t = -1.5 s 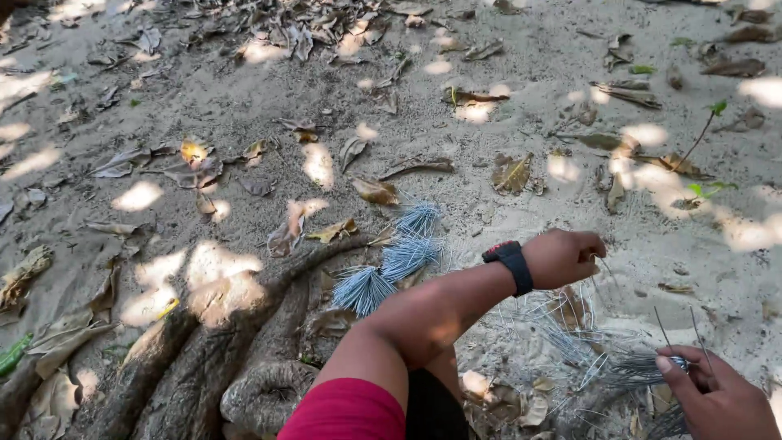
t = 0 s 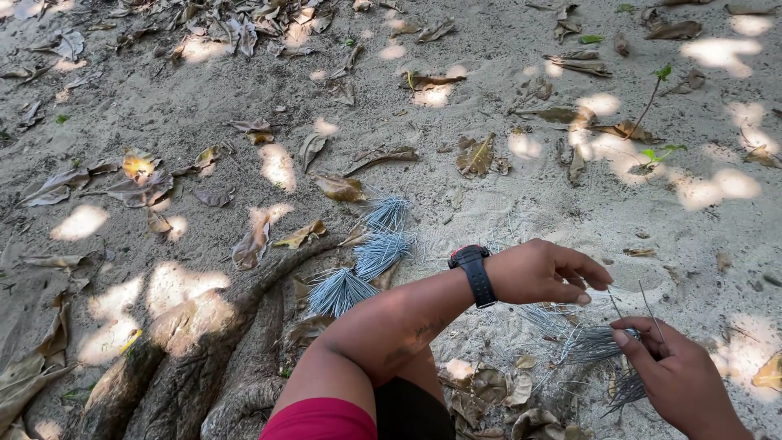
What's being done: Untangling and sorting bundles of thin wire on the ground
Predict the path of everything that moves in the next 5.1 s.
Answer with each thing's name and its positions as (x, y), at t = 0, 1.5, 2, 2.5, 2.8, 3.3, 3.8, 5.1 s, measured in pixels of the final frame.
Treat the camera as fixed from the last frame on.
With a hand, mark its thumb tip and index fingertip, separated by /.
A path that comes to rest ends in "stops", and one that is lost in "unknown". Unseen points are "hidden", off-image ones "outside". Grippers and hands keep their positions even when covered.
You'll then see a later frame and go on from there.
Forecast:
bundle of grey wires on a U-shaped wire: (601, 345) (684, 366) (642, 342) (613, 338) (615, 341) (611, 326) (606, 326) (633, 343)
thin bent wire piece: hidden hidden (551, 283) (529, 235) (535, 207) (558, 225) (580, 256) hidden
left hand: (584, 303)/(606, 281) (536, 333)/(534, 326) (539, 287)/(537, 290) (539, 215)/(541, 212) (531, 197)/(531, 199) (534, 195)/(527, 200) (552, 219)/(540, 219) (551, 254)/(550, 254)
right hand: (623, 338)/(615, 336) (733, 384)/(729, 365) (671, 338)/(665, 323) (634, 329)/(628, 315) (637, 330)/(630, 316) (626, 326)/(622, 302) (626, 318)/(627, 289) (653, 340)/(648, 324)

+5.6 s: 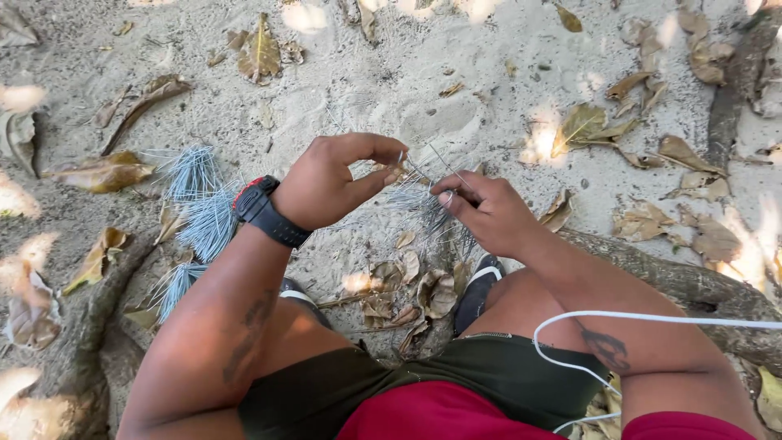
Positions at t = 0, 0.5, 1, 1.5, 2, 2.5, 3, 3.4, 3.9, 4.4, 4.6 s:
bundle of grey wires on a U-shaped wire: (433, 205) (435, 210) (457, 194) (468, 185) (459, 180) (448, 199) (428, 206) (428, 208) (420, 228) stops
thin bent wire piece: hidden hidden hidden hidden hidden (321, 145) (404, 163) (420, 183) (415, 199) stops
left hand: (387, 173)/(401, 152) (400, 194)/(412, 151) (369, 214)/(367, 206) (385, 238)/(386, 233) (369, 194)/(381, 179) (330, 130)/(327, 126) (381, 176)/(377, 168) (400, 188)/(409, 163) (402, 212)/(410, 185) stops
right hand: (446, 196)/(433, 192) (443, 216)/(433, 186) (482, 181)/(479, 176) (488, 172)/(484, 170) (475, 167)/(474, 156) (468, 180)/(461, 176) (447, 194)/(439, 192) (444, 201)/(435, 181) (438, 206)/(423, 171) (434, 203)/(422, 181) (433, 205)/(419, 181)

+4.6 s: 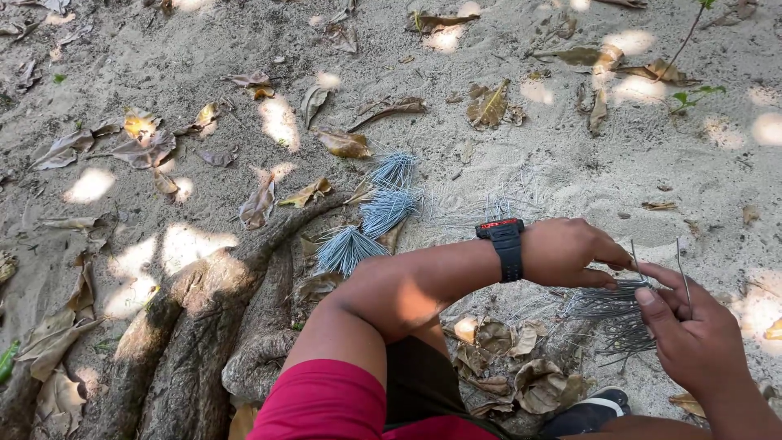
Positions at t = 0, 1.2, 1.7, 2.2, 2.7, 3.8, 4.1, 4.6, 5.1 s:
bundle of grey wires on a U-shaped wire: (613, 308) (616, 311) (625, 295) (638, 300) (635, 290) (616, 243) (601, 259) (597, 257) (634, 279)
left hand: (608, 285)/(624, 268) (615, 294)/(628, 277) (562, 202)/(557, 184) (468, 279)/(463, 277) (487, 266)/(484, 265) (494, 197)/(499, 193) (503, 197)/(509, 194) (494, 257)/(490, 257) (498, 286)/(499, 281)
right hand: (644, 300)/(639, 272) (644, 299)/(640, 270) (659, 294)/(654, 282) (675, 299)/(677, 286) (660, 288)/(662, 276) (617, 253)/(613, 244) (619, 258)/(615, 245) (621, 257)/(616, 247) (653, 284)/(651, 274)

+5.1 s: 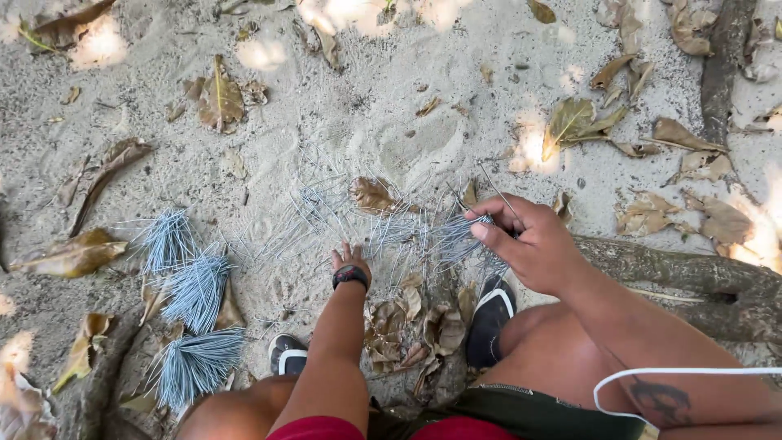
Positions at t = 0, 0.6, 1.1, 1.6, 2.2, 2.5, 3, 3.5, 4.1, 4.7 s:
bundle of grey wires on a U-shaped wire: (462, 236) (421, 250) (416, 258) (405, 266) (432, 267) (431, 269) (433, 265) (451, 222) (508, 248) (422, 246)
thin bent wire piece: hidden (350, 203) (328, 230) (395, 243) hidden hidden hidden hidden hidden hidden
left hand: (363, 268)/(361, 259) (340, 177)/(344, 170) (321, 225)/(317, 189) (376, 255)/(378, 227) (421, 281)/(417, 241) (422, 281)/(412, 242) (421, 273)/(411, 239) (362, 224)/(351, 218) (404, 260)/(399, 234) (345, 212)/(346, 216)
right hand: (478, 231)/(470, 221) (445, 227)/(438, 220) (444, 232)/(433, 225) (432, 250)/(421, 245) (437, 257)/(418, 227) (441, 259)/(423, 238) (436, 260)/(420, 235) (468, 210)/(465, 197) (535, 244)/(536, 225) (443, 232)/(435, 216)

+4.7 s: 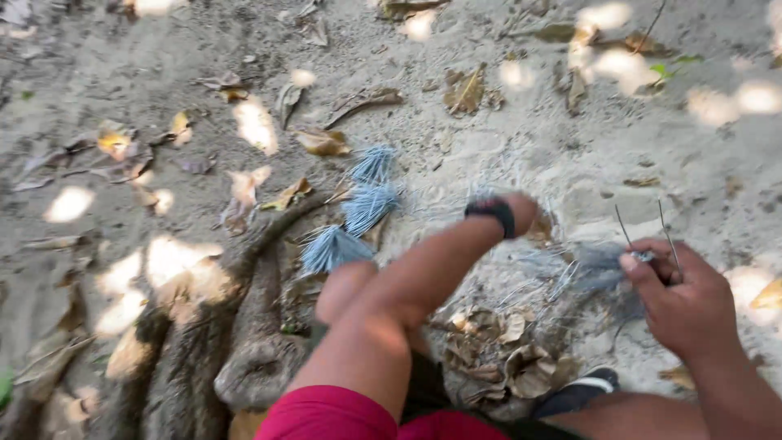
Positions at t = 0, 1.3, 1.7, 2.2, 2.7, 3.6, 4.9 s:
bundle of grey wires on a U-shaped wire: (601, 269) (587, 265) (603, 263) (609, 266) (652, 278) (618, 277) (724, 237)
thin bent wire piece: hidden (588, 210) (583, 225) (571, 233) (583, 218) hidden hidden
left hand: (528, 216)/(524, 221) (554, 204)/(555, 196) (556, 225)/(561, 218) (545, 230)/(571, 216) (571, 213)/(570, 206) (588, 293)/(592, 258) (532, 246)/(532, 245)
right hand: (632, 269)/(632, 254) (612, 274)/(612, 262) (634, 268)/(642, 236) (631, 276)/(635, 262) (646, 282)/(646, 272) (626, 287)/(640, 248) (742, 230)/(731, 215)

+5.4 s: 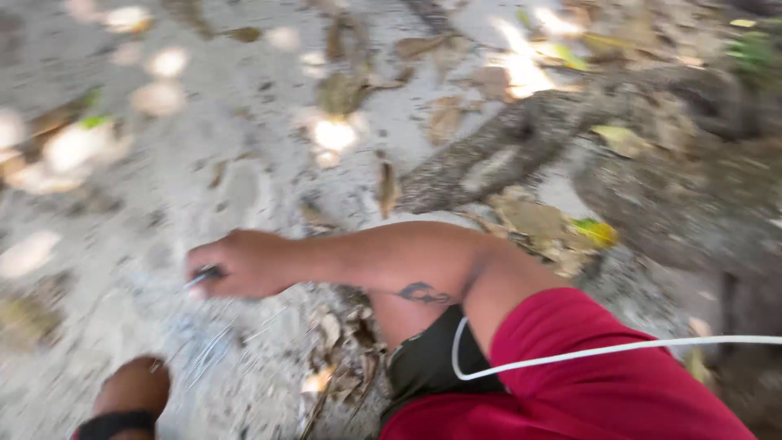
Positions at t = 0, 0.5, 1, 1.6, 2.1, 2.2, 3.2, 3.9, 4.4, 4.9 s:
bundle of grey wires on a U-shaped wire: (186, 291) (256, 314) (272, 299) (235, 298) (250, 300) (253, 299) (256, 282) (255, 324) (244, 287) (260, 289)
left hand: (228, 305)/(229, 305) (210, 347)/(189, 301) (199, 321)/(192, 297) (179, 361)/(172, 372) (209, 335)/(196, 333) (255, 344)/(230, 337) (228, 359)/(218, 343) (261, 320)/(258, 308) (248, 365)/(245, 375) (236, 377)/(230, 376)
right hand: (198, 293)/(200, 284) (236, 304)/(233, 293) (243, 310)/(232, 289) (245, 294)/(234, 282) (271, 299)/(258, 280) (274, 297)/(258, 275) (251, 257)/(245, 253) (237, 315)/(236, 307) (238, 271)/(241, 268) (256, 280)/(264, 276)

